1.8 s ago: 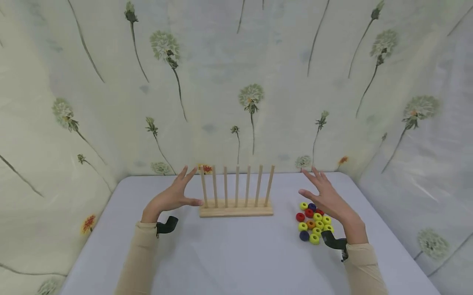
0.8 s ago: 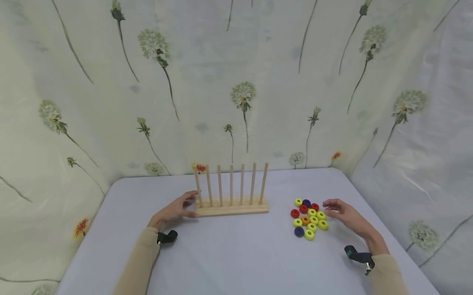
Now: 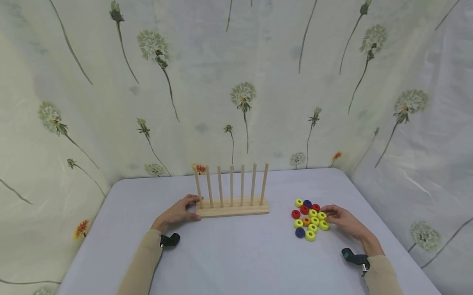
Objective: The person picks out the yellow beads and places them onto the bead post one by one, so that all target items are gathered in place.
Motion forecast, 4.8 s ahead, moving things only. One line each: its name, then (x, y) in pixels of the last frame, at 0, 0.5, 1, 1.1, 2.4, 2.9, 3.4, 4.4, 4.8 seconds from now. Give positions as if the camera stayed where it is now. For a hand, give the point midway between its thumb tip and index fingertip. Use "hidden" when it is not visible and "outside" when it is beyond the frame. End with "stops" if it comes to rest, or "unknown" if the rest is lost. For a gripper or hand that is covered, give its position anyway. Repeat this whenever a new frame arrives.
yellow bead: (321, 216) (321, 216) (321, 215) (321, 215) (321, 202) (303, 198) (288, 184) (271, 159) (269, 159)
right hand: (327, 213) (327, 213) (325, 212) (326, 212) (326, 199) (307, 196) (295, 182) (279, 159) (276, 159)

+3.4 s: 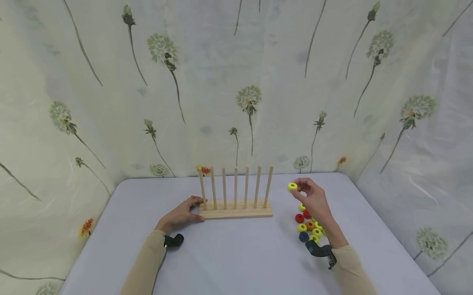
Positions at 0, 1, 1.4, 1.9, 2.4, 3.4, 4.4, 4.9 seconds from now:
yellow bead: (293, 187) (276, 162) (274, 162) (272, 165) (272, 165) (265, 206) stops
right hand: (299, 185) (284, 162) (281, 162) (280, 164) (280, 165) (281, 167) (320, 216) (335, 224)

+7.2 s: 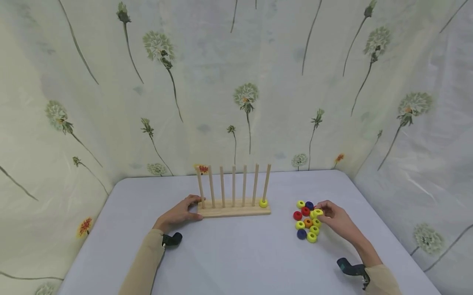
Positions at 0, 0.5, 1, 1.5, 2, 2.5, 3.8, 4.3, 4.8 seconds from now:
yellow bead: (318, 213) (296, 197) (279, 179) (273, 160) (270, 162) (270, 163) (264, 200) stops
right hand: (322, 210) (301, 196) (285, 178) (280, 160) (276, 161) (276, 163) (280, 167) (295, 191) (313, 216)

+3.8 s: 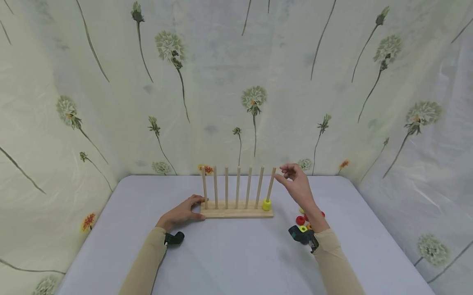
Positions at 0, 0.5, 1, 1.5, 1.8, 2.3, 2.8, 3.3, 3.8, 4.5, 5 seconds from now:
yellow bead: (314, 242) (314, 242) (314, 242) (314, 242) (314, 242) (315, 241) (315, 242) (313, 239) (303, 226) (283, 180) (277, 163)
right hand: (285, 171) (300, 195) (316, 221) (324, 238) (323, 239) (321, 239) (321, 239) (318, 236) (309, 222) (289, 179) (284, 163)

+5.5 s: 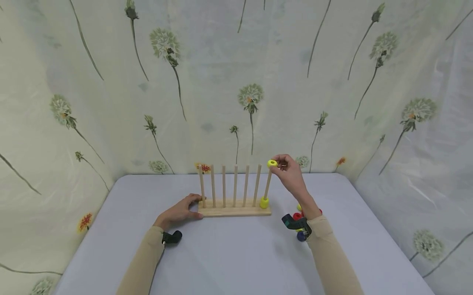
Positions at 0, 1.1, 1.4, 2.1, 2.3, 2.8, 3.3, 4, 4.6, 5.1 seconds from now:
yellow bead: (273, 164) (266, 197) stops
yellow bead: (317, 225) (317, 225) (317, 225) (317, 225) (317, 225) (317, 225) (317, 224) (317, 224) (317, 220) (303, 214)
right hand: (279, 163) (279, 163) (283, 166) (306, 198) (315, 208) (327, 219) (323, 222) (322, 223) (322, 216) (309, 210)

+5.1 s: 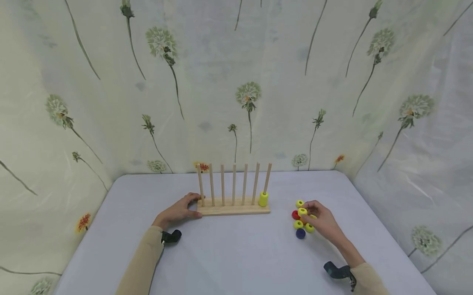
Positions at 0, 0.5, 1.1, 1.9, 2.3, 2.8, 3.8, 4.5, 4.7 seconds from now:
yellow bead: (302, 212) (288, 199) (276, 168) (271, 162) (268, 171) (265, 191) stops
right hand: (308, 208) (295, 197) (284, 167) (278, 162) (278, 163) (284, 165) (316, 217) (315, 223) (315, 223)

